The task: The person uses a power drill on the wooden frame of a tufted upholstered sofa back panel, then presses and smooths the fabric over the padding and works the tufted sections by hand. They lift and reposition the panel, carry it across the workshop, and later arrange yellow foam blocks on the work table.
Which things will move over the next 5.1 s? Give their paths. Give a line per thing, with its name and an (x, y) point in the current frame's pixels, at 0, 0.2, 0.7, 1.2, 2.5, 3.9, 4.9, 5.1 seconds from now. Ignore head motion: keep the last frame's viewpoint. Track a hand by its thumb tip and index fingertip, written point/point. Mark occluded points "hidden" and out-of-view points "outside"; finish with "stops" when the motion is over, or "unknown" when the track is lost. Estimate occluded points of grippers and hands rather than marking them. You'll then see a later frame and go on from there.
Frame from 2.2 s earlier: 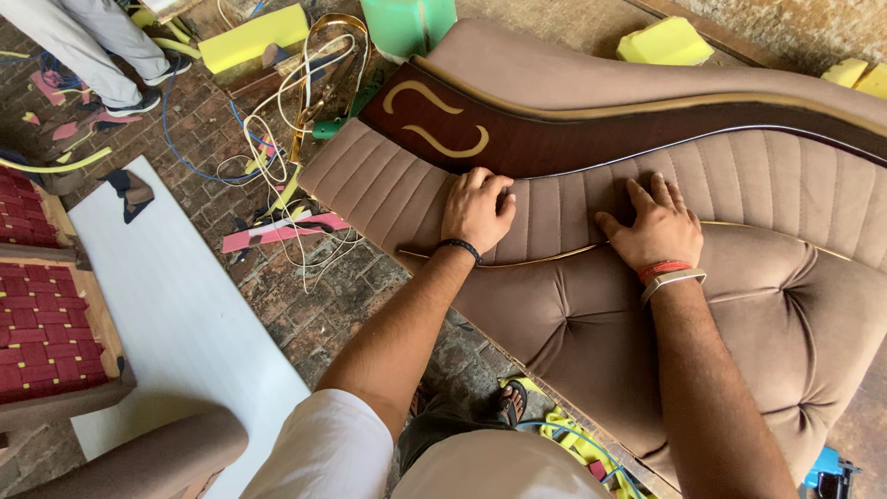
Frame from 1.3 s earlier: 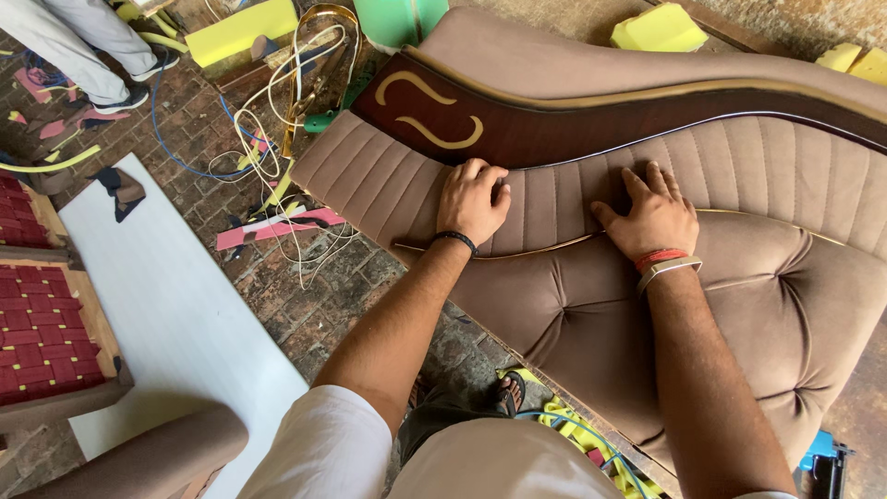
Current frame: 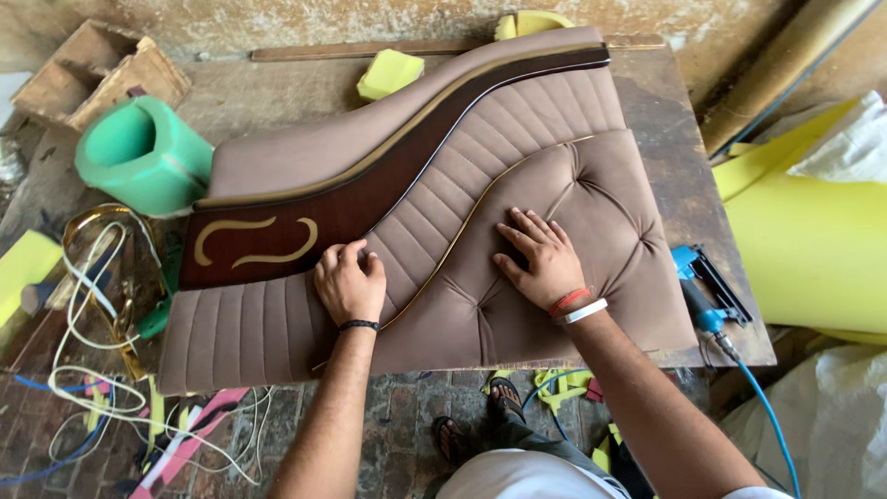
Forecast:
tufted upholstered sofa panel: (437, 229) (437, 229) (448, 214) (511, 159) (478, 162) stops
left hand: (370, 254)/(362, 243) (375, 258)/(367, 246) (485, 265)/(447, 229) (485, 213)/(457, 193) (452, 208)/(441, 199) stops
right hand: (499, 259)/(501, 226) (515, 273)/(520, 241) (521, 223)/(540, 170) (513, 153)/(516, 119) (506, 149)/(504, 125) (505, 147)/(503, 125) (507, 150)/(511, 136) (509, 150)/(511, 136)

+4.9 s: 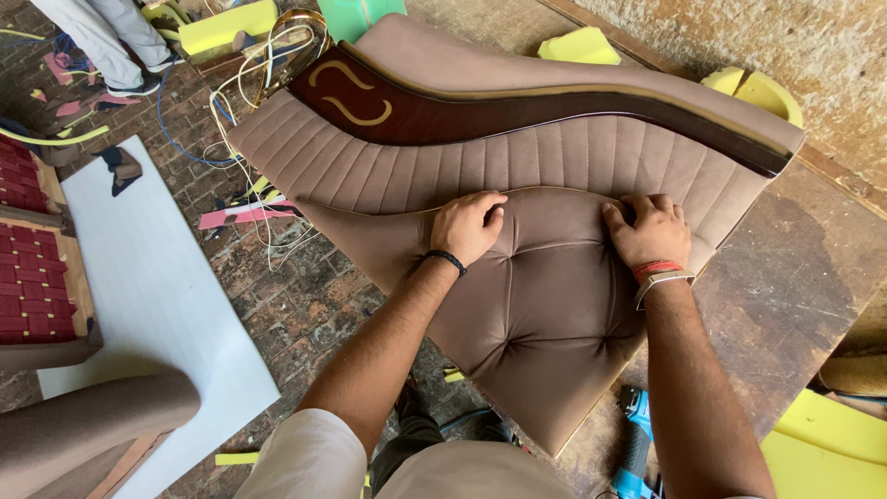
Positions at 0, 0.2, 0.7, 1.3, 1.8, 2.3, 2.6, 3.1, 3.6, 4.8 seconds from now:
tufted upholstered sofa panel: (520, 183) (520, 183) (520, 183) (520, 183) (520, 183) (520, 183) (520, 183) (520, 183) (488, 197) (497, 190)
left hand: (499, 209)/(502, 199) (501, 209)/(503, 198) (500, 209)/(503, 197) (501, 210)/(503, 200) (492, 205)/(486, 172) (499, 220)/(493, 196) (498, 244)/(490, 206) (489, 265)/(486, 227) (413, 169)/(399, 135) (357, 65)/(334, 93)
right hand: (605, 208)/(627, 201) (606, 209)/(627, 201) (606, 210)/(627, 202) (607, 211)/(626, 205) (607, 216)/(643, 187) (615, 219)/(635, 200) (690, 246)/(708, 229) (661, 291)/(692, 274) (642, 242)/(685, 230) (750, 314)/(769, 356)

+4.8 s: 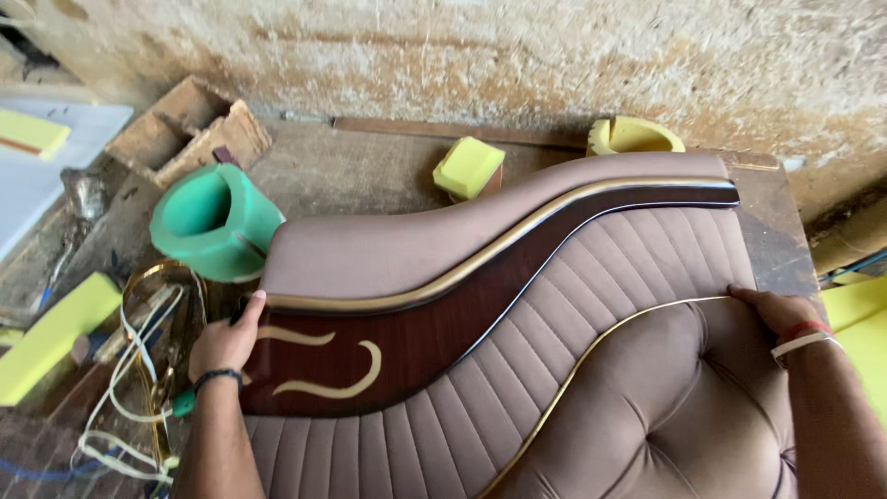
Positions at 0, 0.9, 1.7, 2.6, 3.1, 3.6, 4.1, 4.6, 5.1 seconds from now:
tufted upholstered sofa panel: (520, 347) (646, 334) (769, 411) outside outside outside outside outside outside
left hand: (262, 294)/(244, 330) (229, 279)/(242, 281) (429, 456)/(386, 387) unknown
right hand: (733, 289)/(763, 309) outside outside outside unknown

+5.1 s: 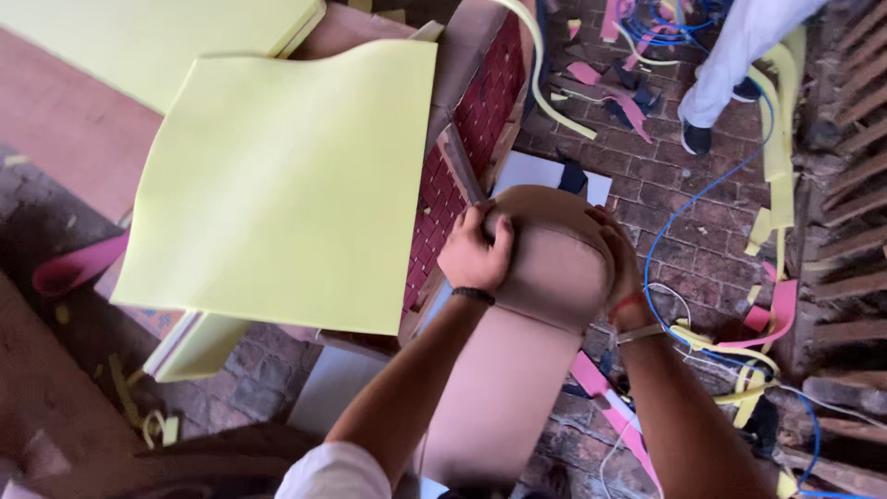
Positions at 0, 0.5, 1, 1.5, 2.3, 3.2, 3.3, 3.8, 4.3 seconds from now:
tufted upholstered sofa panel: (520, 326) (493, 315) (478, 343) (473, 379) (467, 393) stops
left hand: (505, 216)/(490, 203) (433, 284)/(420, 271) (383, 464)/(355, 479) outside outside outside outside outside outside
right hand: (603, 228)/(591, 208) (542, 225)/(533, 215) (479, 359)/(487, 326) outside/(450, 492) outside outside outside outside outside

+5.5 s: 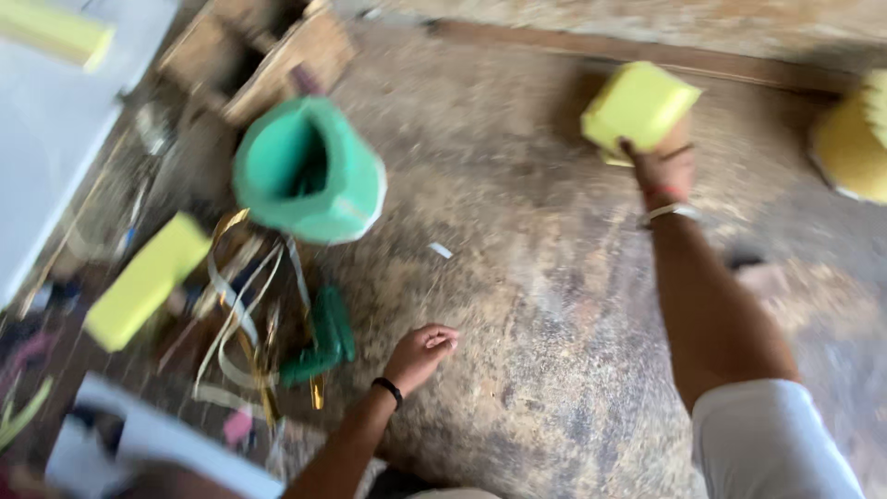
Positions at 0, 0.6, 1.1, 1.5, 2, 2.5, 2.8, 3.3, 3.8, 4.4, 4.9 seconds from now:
beveled yellow foam block: (640, 105) (654, 124) (624, 169) (614, 164) (579, 197) (538, 315) (520, 354) (515, 383) stops
yellow foam block with wooden backing: (617, 150) (596, 164) (484, 320) (476, 313) (476, 313) (431, 321) (427, 322) (464, 334) (472, 296) (466, 311) (456, 314)
left hand: (453, 340)/(455, 336) (445, 350)/(447, 343) (452, 348)/(454, 340) (444, 364)/(445, 355) (454, 353)/(454, 345) (466, 344)/(464, 333) (474, 345)/(470, 323) (464, 348)/(464, 278) (468, 317)/(481, 286) (456, 340)/(474, 309) (453, 339)/(464, 313)
right hand: (612, 140)/(685, 134) (617, 165)/(620, 174) (548, 319)/(540, 316) (574, 179)/(646, 167) (550, 237)/(568, 199) (522, 337)/(533, 309) (524, 362)/(533, 337) (530, 417)/(541, 395) (525, 420)/(536, 398) (540, 414)/(548, 391) unknown

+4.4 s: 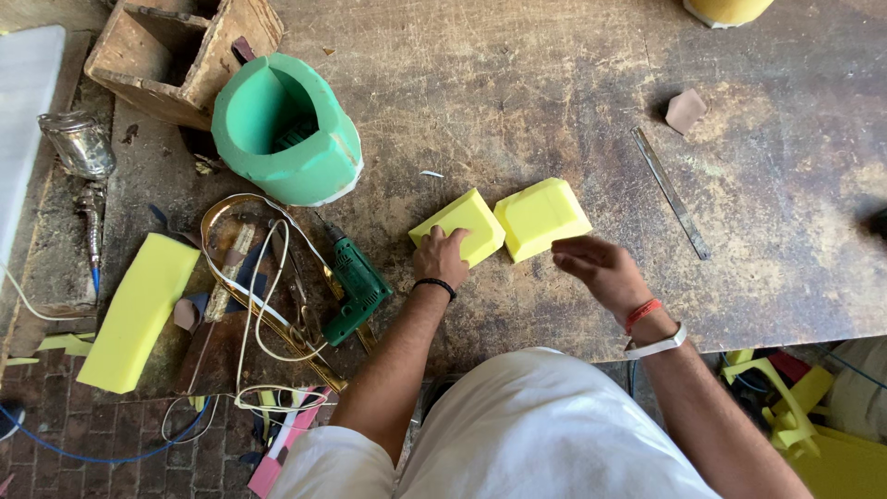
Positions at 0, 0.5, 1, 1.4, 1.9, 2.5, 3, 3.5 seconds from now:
beveled yellow foam block: (542, 218) (542, 218) (542, 218) (537, 219) (520, 224) (527, 210) (535, 220) (516, 246)
yellow foam block with wooden backing: (460, 229) (451, 238) (451, 240) (451, 239) (431, 243) (431, 237) (454, 249) (446, 251)
left hand: (458, 264)/(463, 232) (455, 267)/(454, 241) (460, 268)/(456, 242) (457, 271)/(442, 214) (423, 251)/(376, 240) (436, 248)/(402, 215) (453, 257)/(415, 227) (448, 259)/(408, 243)

